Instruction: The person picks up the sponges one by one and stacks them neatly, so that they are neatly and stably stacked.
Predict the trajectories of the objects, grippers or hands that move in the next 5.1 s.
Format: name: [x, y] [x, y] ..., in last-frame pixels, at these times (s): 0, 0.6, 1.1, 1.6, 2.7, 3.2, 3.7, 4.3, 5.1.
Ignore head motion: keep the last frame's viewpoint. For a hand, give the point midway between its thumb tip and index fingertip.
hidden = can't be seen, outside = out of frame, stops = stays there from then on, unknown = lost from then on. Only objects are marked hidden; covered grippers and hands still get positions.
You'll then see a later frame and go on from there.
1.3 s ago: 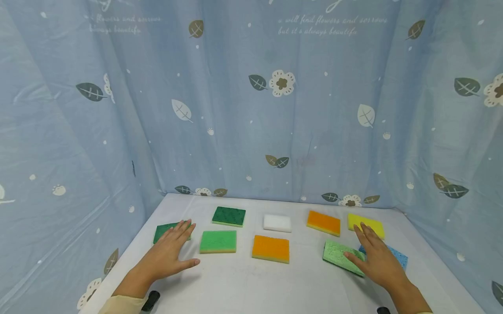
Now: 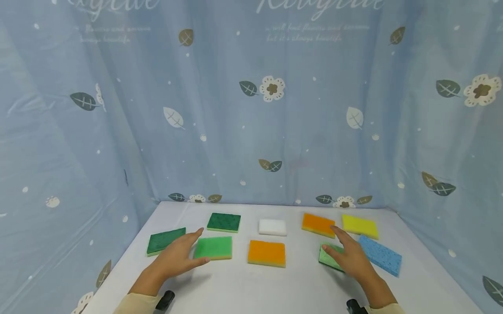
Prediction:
white sponge: [273, 227] [273, 227] [273, 227] [273, 227] [278, 233] [276, 242] [275, 248] stops
orange sponge: [266, 253] [266, 253] [266, 253] [266, 253] [271, 255] [272, 258] [272, 262] stops
left hand: [203, 247] [235, 242] [254, 249] [256, 250] [255, 255] [257, 255] stops
right hand: [326, 238] [304, 232] [287, 228] [281, 227] [286, 236] [284, 246] [283, 251] stops

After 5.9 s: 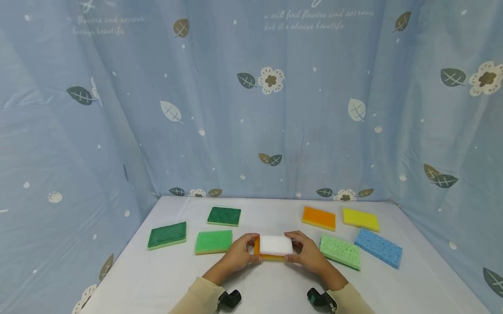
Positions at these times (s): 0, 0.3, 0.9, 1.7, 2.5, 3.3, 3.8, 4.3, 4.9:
light green and yellow sponge: [214, 242] [214, 242] [214, 242] [214, 242] [214, 242] [215, 244] [215, 242] [230, 235] [246, 238]
left hand: [259, 251] [259, 252] [259, 251] [259, 250] [230, 236] [209, 247] [207, 245] [220, 238] [236, 239]

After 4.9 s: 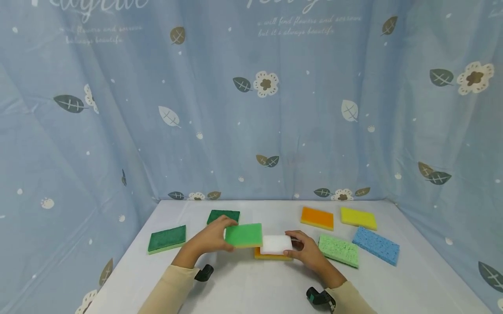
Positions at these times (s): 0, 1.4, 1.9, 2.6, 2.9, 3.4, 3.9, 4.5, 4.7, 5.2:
light green and yellow sponge: [244, 235] [270, 238] [273, 238] stops
left hand: [235, 239] [263, 240] [267, 241] [266, 241] [266, 241] [264, 242] [264, 242] [256, 242] [244, 241] [210, 237]

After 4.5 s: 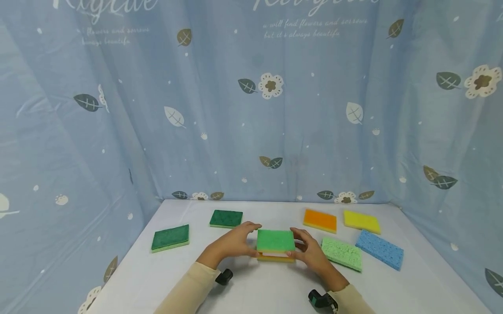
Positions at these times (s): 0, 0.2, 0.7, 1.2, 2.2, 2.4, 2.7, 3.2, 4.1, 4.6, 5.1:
dark green sponge: [171, 238] [171, 238] [171, 238] [171, 238] [174, 237] [174, 237] [175, 238] [178, 240] [198, 244] [208, 240] [219, 238]
left hand: [259, 243] [247, 242] [213, 237] [190, 232] [165, 240] [164, 241] [165, 241] [168, 242] [187, 244] [199, 240] [209, 238]

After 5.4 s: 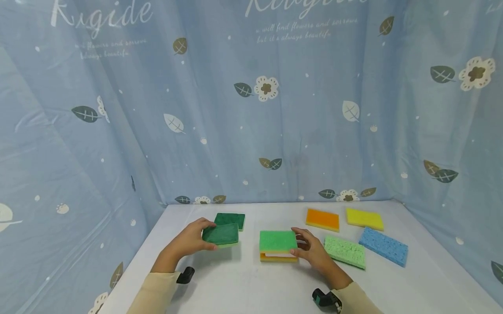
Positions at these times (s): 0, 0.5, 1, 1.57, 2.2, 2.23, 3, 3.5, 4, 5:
dark green sponge: [220, 235] [231, 233] [242, 231] [255, 231] [266, 233] [267, 232] [279, 236] stops
left hand: [215, 240] [225, 236] [237, 233] [251, 234] [262, 236] [263, 236] [274, 239] [274, 240] [274, 240] [266, 241]

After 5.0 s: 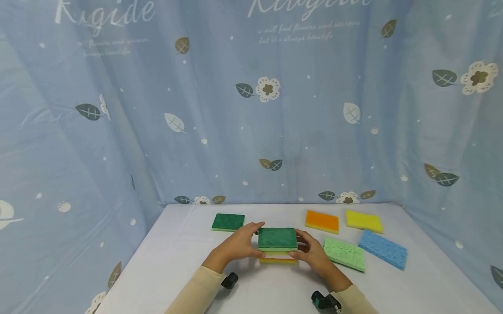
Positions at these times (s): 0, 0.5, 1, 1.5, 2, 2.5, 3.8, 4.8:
left hand: [265, 242] [266, 243] [256, 241] [235, 227] [226, 223] [225, 225] [218, 228] unknown

